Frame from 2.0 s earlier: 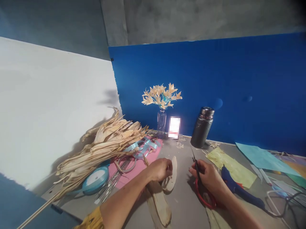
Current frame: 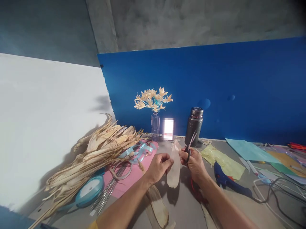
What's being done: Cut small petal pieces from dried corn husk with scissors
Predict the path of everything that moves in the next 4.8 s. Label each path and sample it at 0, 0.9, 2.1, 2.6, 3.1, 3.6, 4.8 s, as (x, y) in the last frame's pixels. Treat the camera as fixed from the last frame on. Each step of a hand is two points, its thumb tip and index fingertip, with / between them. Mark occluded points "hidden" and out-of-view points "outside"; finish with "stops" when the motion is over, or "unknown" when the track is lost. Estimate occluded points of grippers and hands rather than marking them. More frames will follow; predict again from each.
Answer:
small black scissors: (188, 150) (178, 154) (173, 167) (175, 173) (174, 171) (173, 171) (174, 180)
pale corn husk piece: (174, 167) (171, 161) hidden hidden hidden (170, 161) (170, 161)
narrow corn husk strip: hidden hidden (179, 154) (179, 161) (179, 161) (177, 155) (176, 155)
left hand: (174, 160)/(170, 165) (176, 164)/(172, 169) (169, 161)/(171, 165) (173, 172)/(172, 162) (174, 180)/(170, 165) (168, 160)/(168, 166) (176, 161)/(171, 169)
right hand: (179, 152)/(181, 152) (179, 158)/(182, 159) (176, 172)/(175, 172) (178, 178)/(173, 177) (178, 181)/(176, 181) (179, 177)/(178, 178) (174, 162)/(175, 168)

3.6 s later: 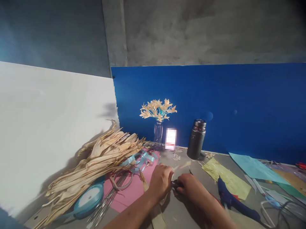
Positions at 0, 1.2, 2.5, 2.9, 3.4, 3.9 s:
small black scissors: (175, 184) (177, 195) stops
left hand: (170, 172)/(171, 178) (179, 174)/(173, 182) (173, 180)/(172, 185) (172, 179)/(169, 185) (171, 179)/(170, 187) (178, 172)/(178, 181)
right hand: (181, 192)/(180, 192) (177, 174)/(177, 181) (179, 182)/(178, 183) (179, 178)/(181, 182) (196, 165)/(193, 166) (176, 169)/(173, 171)

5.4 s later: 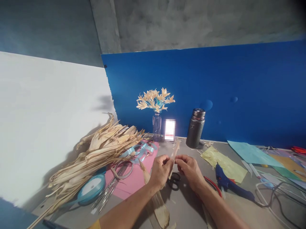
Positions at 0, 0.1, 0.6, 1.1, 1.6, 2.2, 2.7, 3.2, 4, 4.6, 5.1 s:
small black scissors: (174, 181) (174, 181) (174, 181) (174, 181) (174, 181) (174, 181) (174, 181) (174, 181) (174, 181) (170, 178) (178, 159)
narrow corn husk strip: (174, 158) (173, 158) (176, 164) (178, 161) (182, 171) (179, 161) (183, 169) (177, 154) (171, 162) (165, 149) (161, 146)
left hand: (174, 158)/(169, 168) (175, 158)/(170, 167) (178, 160)/(177, 170) (179, 159)/(177, 170) (183, 166)/(181, 177) (182, 164)/(177, 172) (182, 172)/(179, 180) (177, 160)/(174, 167) (173, 156)/(173, 163) (167, 151)/(168, 158) (164, 146)/(166, 151)
right hand: (175, 160)/(173, 162) (174, 159)/(172, 160) (180, 152)/(179, 153) (176, 156)/(175, 156) (193, 145)/(191, 145) (178, 153)/(175, 154) (196, 144)/(195, 145) (175, 158)/(176, 163) (185, 157)/(185, 160) (178, 182)/(177, 181) (176, 162)/(180, 168)

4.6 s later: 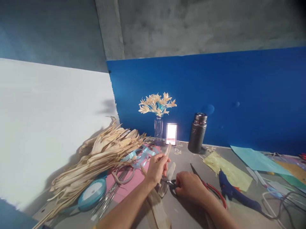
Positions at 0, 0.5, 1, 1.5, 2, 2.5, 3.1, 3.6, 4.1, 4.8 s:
small black scissors: (172, 184) (180, 165) (177, 170) (177, 173) (178, 178) (184, 166) (186, 159) (181, 165) stops
narrow corn husk strip: (167, 154) (163, 151) (166, 153) (168, 157) (160, 177) hidden hidden hidden hidden hidden
small corn husk petal: hidden hidden hidden hidden hidden (167, 158) (174, 164) (175, 169) (175, 166) (174, 167)
left hand: (169, 155)/(170, 163) (166, 150)/(168, 156) (166, 157)/(169, 162) (166, 161)/(168, 166) (168, 161)/(168, 164) (169, 159)/(168, 157) (177, 171)/(175, 163) (176, 171)/(173, 174) (169, 167)/(167, 171) (166, 164)/(168, 168)
right hand: (181, 189)/(179, 187) (178, 167)/(182, 174) (176, 175)/(180, 175) (176, 177)/(182, 180) (177, 185)/(186, 185) (178, 167)/(181, 169) (180, 165)/(181, 163) (178, 169)/(178, 167) (180, 165)/(182, 164) (179, 166)/(180, 165)

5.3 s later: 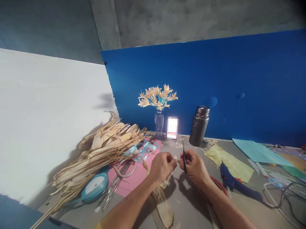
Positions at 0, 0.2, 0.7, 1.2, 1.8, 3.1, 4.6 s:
small black scissors: (184, 158) (190, 153) (188, 155) (185, 156) (183, 155) (173, 166) (175, 164)
small corn husk petal: (176, 160) (166, 155) (170, 153) (174, 159) (171, 156) (164, 148) (166, 148)
left hand: (172, 161)/(171, 165) (168, 154)/(169, 158) (169, 155)/(171, 157) (172, 159)/(171, 161) (171, 149)/(168, 154) (166, 148)/(163, 151) (167, 147)/(163, 148)
right hand: (179, 159)/(182, 158) (181, 157)/(183, 155) (181, 159)/(182, 157) (179, 160)/(180, 157) (179, 155)/(177, 165) (169, 170)/(177, 181) (170, 167)/(174, 178)

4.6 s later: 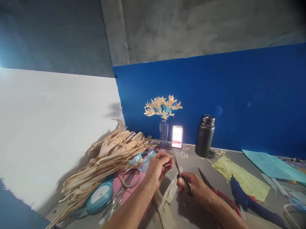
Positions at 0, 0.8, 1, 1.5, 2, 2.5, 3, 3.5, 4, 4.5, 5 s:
small black scissors: (181, 176) (180, 176) (179, 175) (193, 164) (194, 164) (191, 169) (180, 172) (177, 175) (177, 176) (178, 176) (180, 173)
small corn husk petal: (172, 158) (174, 162) (174, 161) (181, 168) (184, 168) (183, 170) (171, 157) stops
left hand: (173, 157)/(168, 158) (176, 162)/(172, 164) (176, 162)/(172, 164) (182, 170)/(180, 171) (185, 168)/(182, 171) (187, 172)/(183, 177) (174, 161)/(173, 166) (173, 162)/(172, 166) (173, 162)/(172, 165) (174, 160)/(172, 166) (176, 161)/(173, 167)
right hand: (177, 179)/(181, 191) (174, 179)/(180, 192) (173, 179)/(181, 192) (184, 169)/(185, 168) (183, 167)/(186, 168) (184, 170)/(187, 170) (177, 172)/(177, 187) (173, 178)/(178, 194) (172, 180)/(179, 194) (171, 179)/(180, 193) (176, 174)/(180, 191)

